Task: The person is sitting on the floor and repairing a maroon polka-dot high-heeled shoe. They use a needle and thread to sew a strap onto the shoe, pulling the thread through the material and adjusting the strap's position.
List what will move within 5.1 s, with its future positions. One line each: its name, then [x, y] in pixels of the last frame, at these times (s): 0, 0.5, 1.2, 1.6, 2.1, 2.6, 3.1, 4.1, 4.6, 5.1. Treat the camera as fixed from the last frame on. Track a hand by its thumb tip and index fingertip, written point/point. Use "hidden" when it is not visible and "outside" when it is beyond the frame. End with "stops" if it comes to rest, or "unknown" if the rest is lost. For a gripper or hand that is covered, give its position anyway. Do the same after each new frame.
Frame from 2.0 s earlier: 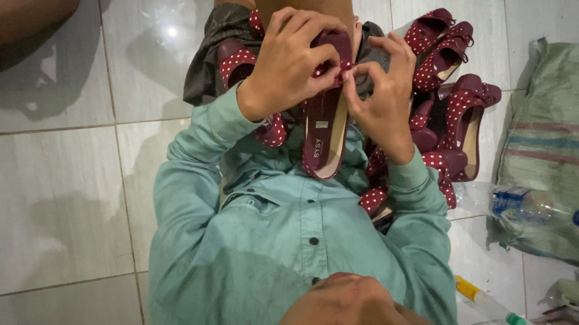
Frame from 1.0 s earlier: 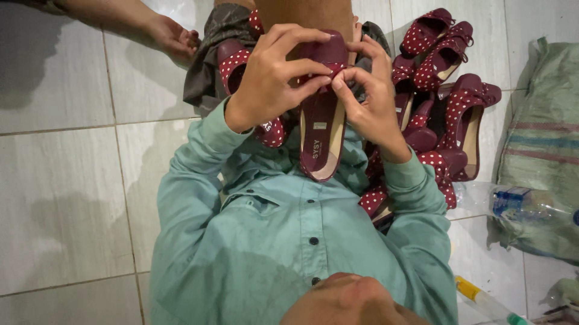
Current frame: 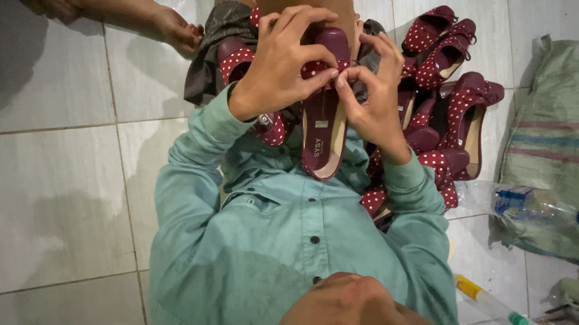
left hand: [328, 77]/[326, 67] [313, 98]/[334, 88] [310, 97]/[322, 88] [310, 94]/[320, 78] [315, 93]/[317, 81] [312, 85]/[313, 73] [305, 107]/[321, 96] [319, 82]/[319, 74] [329, 78]/[326, 53] [336, 80]/[330, 45]
right hand: [337, 81]/[343, 81] [340, 80]/[343, 81] [339, 80]/[342, 80] [341, 79]/[342, 79] [340, 77]/[343, 78] [341, 77]/[343, 78] [339, 78]/[343, 79] [339, 79]/[342, 78] [367, 68]/[364, 59] [348, 72]/[350, 63]

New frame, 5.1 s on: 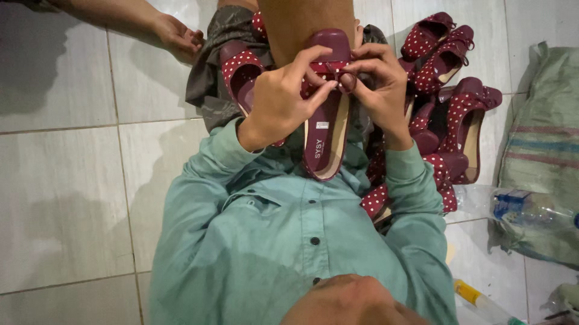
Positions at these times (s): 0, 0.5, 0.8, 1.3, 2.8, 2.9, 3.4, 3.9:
left hand: [334, 85]/[327, 51] [321, 76]/[315, 57] [319, 79]/[319, 60] [327, 74]/[334, 61] [314, 70]/[317, 56] [315, 65]/[319, 46] [316, 84]/[319, 73] [311, 89]/[314, 79]
right hand: [345, 77]/[348, 68] [346, 77]/[348, 73] [351, 67]/[351, 67] [365, 55]/[360, 54] [342, 89]/[347, 86] [343, 89]/[350, 84] [344, 82]/[352, 72] [348, 84]/[347, 74]

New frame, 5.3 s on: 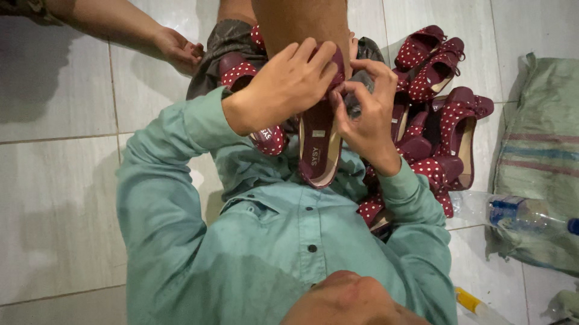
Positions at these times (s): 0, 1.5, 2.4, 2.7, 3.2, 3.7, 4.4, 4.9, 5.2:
left hand: [317, 79]/[323, 62] [310, 75]/[316, 60] [316, 71]/[314, 48] [313, 87]/[307, 79] [311, 88]/[305, 83] [305, 79]/[302, 74] [313, 87]/[308, 79] [329, 91]/[329, 78] [327, 92]/[328, 80]
right hand: [335, 95]/[341, 90] [334, 94]/[342, 92] [345, 96]/[352, 94] [350, 89]/[356, 80] [330, 89]/[336, 81] [365, 87]/[366, 73] [360, 77]/[359, 68] [345, 77]/[348, 68] [343, 70]/[351, 65]

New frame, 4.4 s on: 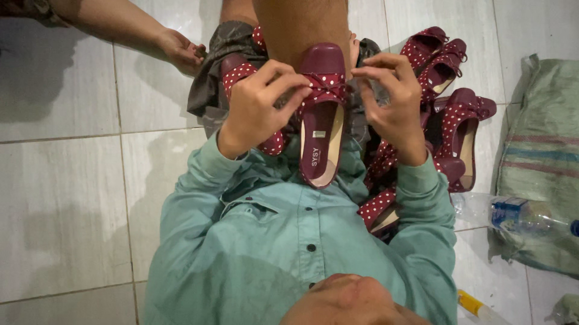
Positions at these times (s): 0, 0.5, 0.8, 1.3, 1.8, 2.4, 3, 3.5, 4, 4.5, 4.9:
left hand: [310, 90]/[305, 82] [327, 94]/[327, 81] [325, 95]/[325, 83] [325, 93]/[326, 82] [320, 88]/[322, 73] [309, 76]/[306, 62] [317, 82]/[309, 74] [318, 74]/[309, 67] [321, 68]/[312, 62] [312, 87]/[309, 79] [311, 90]/[304, 86]
right hand: [358, 80]/[357, 70] [344, 80]/[346, 71] [341, 73]/[349, 67] [340, 69]/[349, 63] [352, 73]/[352, 60] [338, 98]/[345, 89] [336, 95]/[342, 92] [336, 98]/[343, 96] [341, 96]/[346, 96] [341, 93]/[347, 78] [327, 93]/[332, 82]

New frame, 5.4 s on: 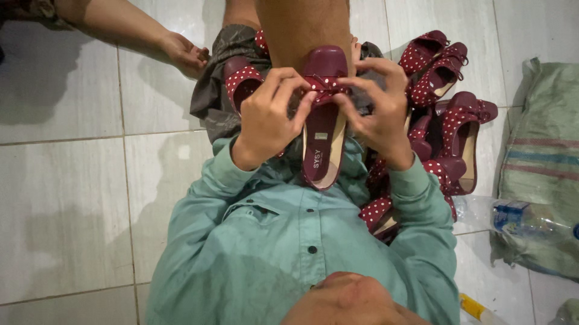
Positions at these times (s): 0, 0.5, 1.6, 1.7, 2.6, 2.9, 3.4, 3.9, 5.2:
left hand: [311, 95]/[304, 88] [321, 89]/[316, 82] [318, 116]/[302, 68] [318, 118]/[300, 68] [318, 86]/[313, 74] [316, 78]/[309, 74] [308, 74]/[306, 64] [311, 92]/[307, 79] [313, 88]/[308, 79]
right hand: [339, 98]/[345, 84] [356, 89]/[357, 83] [350, 75]/[348, 71] [358, 83]/[355, 72] [338, 98]/[344, 94] [337, 99]/[344, 97] [345, 102]/[351, 99] [352, 97]/[355, 85] [339, 91]/[342, 85]

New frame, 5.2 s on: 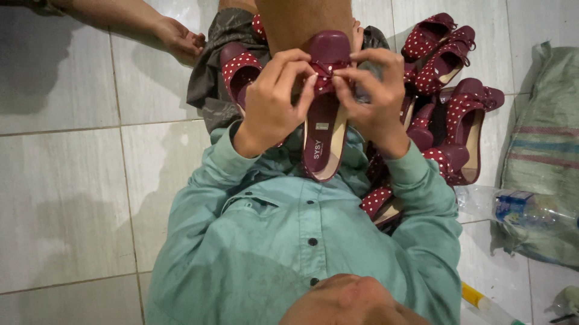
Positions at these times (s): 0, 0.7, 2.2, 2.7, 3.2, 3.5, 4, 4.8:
maroon polka-dot shoe with bow: [326, 107] [323, 105] hidden hidden hidden hidden [461, 67] [461, 67]
maroon polka-dot shoe: [242, 84] [242, 84] [210, 91] [246, 99] [286, 96] [297, 101] [301, 110] [303, 115]
maroon polka-dot shoe: hidden hidden hidden [294, 28] [325, 0] [323, 6] outside outside
maroon polka-dot shoe: hidden hidden [266, 15] [266, 15] [266, 15] [281, 4] outside outside
left hand: [313, 78]/[307, 68] [313, 105]/[293, 59] [199, 103]/[162, 71] [236, 94]/[218, 65] [268, 89]/[259, 64] [273, 92]/[265, 69] [278, 93]/[276, 71] [279, 96]/[279, 78]
right hand: [341, 80]/[344, 74] [350, 97]/[348, 69] [387, 8]/[380, 1] unknown

